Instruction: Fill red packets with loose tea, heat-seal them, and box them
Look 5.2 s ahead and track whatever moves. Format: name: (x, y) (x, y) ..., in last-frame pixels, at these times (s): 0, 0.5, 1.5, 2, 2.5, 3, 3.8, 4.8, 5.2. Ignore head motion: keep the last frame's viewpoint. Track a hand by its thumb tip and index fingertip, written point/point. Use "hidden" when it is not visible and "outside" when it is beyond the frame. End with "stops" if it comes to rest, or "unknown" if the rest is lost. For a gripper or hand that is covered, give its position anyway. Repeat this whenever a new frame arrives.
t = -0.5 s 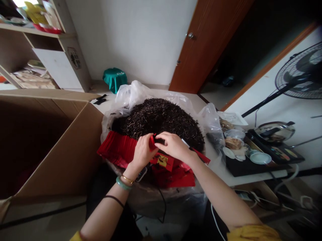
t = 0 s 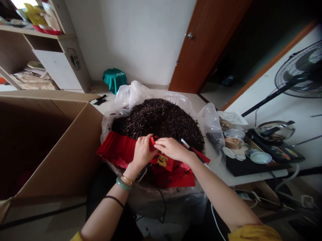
red tea packet: (152, 144) (152, 145) (155, 146) (158, 145) (158, 147) (158, 147) (158, 148) (157, 153) (155, 154)
left hand: (154, 147)/(153, 135) (155, 145)/(152, 137) (161, 150)/(155, 138) (162, 152)/(158, 144) (163, 154)/(159, 146) (163, 152)/(161, 144) (159, 145)/(158, 142) (157, 144)/(153, 145) (155, 143)/(152, 145)
right hand: (154, 146)/(153, 150) (163, 135)/(160, 131) (162, 140)/(162, 145) (162, 139)/(161, 136) (163, 140)/(161, 142) (161, 142)/(158, 142) (160, 142)/(159, 136) (160, 145)/(161, 146) (159, 146)/(161, 147)

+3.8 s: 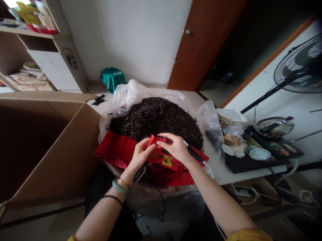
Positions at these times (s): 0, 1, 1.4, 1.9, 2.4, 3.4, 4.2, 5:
red tea packet: (155, 148) (155, 152) (153, 153) (154, 159) (157, 162) (157, 154) (159, 155) (160, 161)
black handheld heat sealer with white cord: (193, 153) (193, 153) (193, 153) (193, 153) (193, 153) (187, 146) (182, 138) (169, 147)
left hand: (156, 144)/(156, 141) (155, 144)/(151, 144) (152, 143)/(150, 144) (155, 145)/(150, 137) (157, 149)/(153, 150) (165, 155)/(161, 150) (167, 156)/(163, 150) (168, 161)/(165, 155)
right hand: (158, 142)/(157, 136) (157, 144)/(159, 146) (157, 145)/(159, 146) (156, 145)/(156, 146) (155, 146)/(155, 148) (185, 150)/(187, 142) (182, 142)/(182, 139) (171, 153)/(167, 147)

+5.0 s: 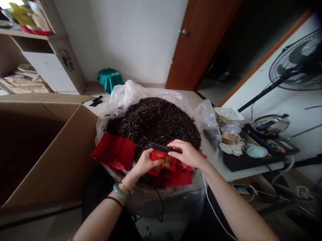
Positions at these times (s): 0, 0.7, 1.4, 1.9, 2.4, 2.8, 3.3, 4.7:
black handheld heat sealer with white cord: (165, 148) (166, 149) (167, 149) (168, 150) (167, 155) (169, 148) (175, 138) (178, 147)
left hand: (165, 161)/(163, 155) (166, 161)/(163, 155) (168, 161)/(163, 155) (168, 160)/(164, 155) (167, 158)/(163, 153) (166, 159)/(163, 153) (164, 154)/(162, 152) outside
right hand: (168, 153)/(165, 148) (169, 152)/(165, 148) (170, 152)/(166, 148) (172, 150)/(169, 148) (166, 165)/(162, 152) (170, 150)/(167, 152) (171, 143)/(171, 145) (179, 149)/(178, 146)

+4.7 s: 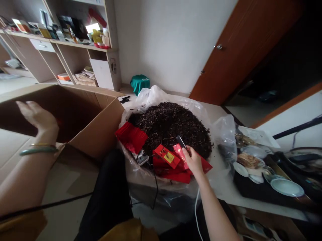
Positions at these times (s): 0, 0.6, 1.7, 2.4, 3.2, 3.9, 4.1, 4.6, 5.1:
red tea packet: hidden hidden hidden (125, 131) (123, 132) (130, 118) (160, 141) (169, 152) (169, 152)
left hand: (36, 93)/(56, 93) (143, 142)/(145, 136) (142, 137)/(141, 135) (131, 127)/(125, 130) (128, 127)/(124, 131) (126, 121)/(126, 120) (153, 139)/(154, 139) (167, 148)/(166, 150) (167, 148)/(166, 151)
right hand: (184, 148)/(184, 147) (189, 148)/(193, 143) (181, 154)/(182, 150) (181, 154)/(182, 150) (181, 154)/(183, 150) (182, 150)/(185, 145) (182, 152)/(190, 140) (177, 152)/(179, 142) (178, 151)/(179, 141)

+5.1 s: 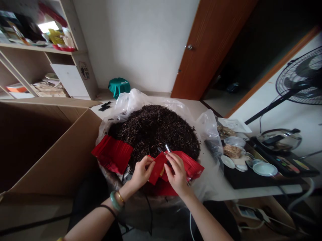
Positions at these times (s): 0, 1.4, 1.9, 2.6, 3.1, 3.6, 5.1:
red tea packet: (157, 167) (158, 169) (158, 169) (157, 170) (157, 169) (163, 165) (164, 168)
left hand: (155, 163)/(154, 165) (155, 164)/(155, 167) (156, 165)/(155, 167) (156, 165)/(155, 166) (156, 167)/(157, 168) (155, 162)/(155, 165) (159, 172)/(163, 158)
right hand: (167, 164)/(167, 154) (169, 164)/(165, 161) (167, 164)/(168, 152) (165, 166)/(165, 166) (164, 167)/(167, 175) (166, 168)/(163, 166) (166, 165)/(154, 165)

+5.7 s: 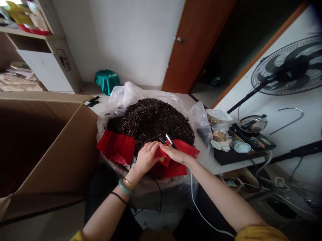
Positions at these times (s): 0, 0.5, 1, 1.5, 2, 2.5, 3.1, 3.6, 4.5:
red tea packet: (160, 152) (156, 148) (156, 145) (148, 142) (146, 139) (147, 140) stops
handful of dark tea leaves: hidden hidden hidden hidden hidden hidden (154, 128) (151, 133) (148, 134)
left hand: (159, 155)/(161, 143) (155, 152)/(158, 140) (156, 152)/(160, 145) (148, 146)/(149, 142) (146, 145)/(146, 141) (147, 145)/(147, 140) (147, 144)/(146, 137) stops

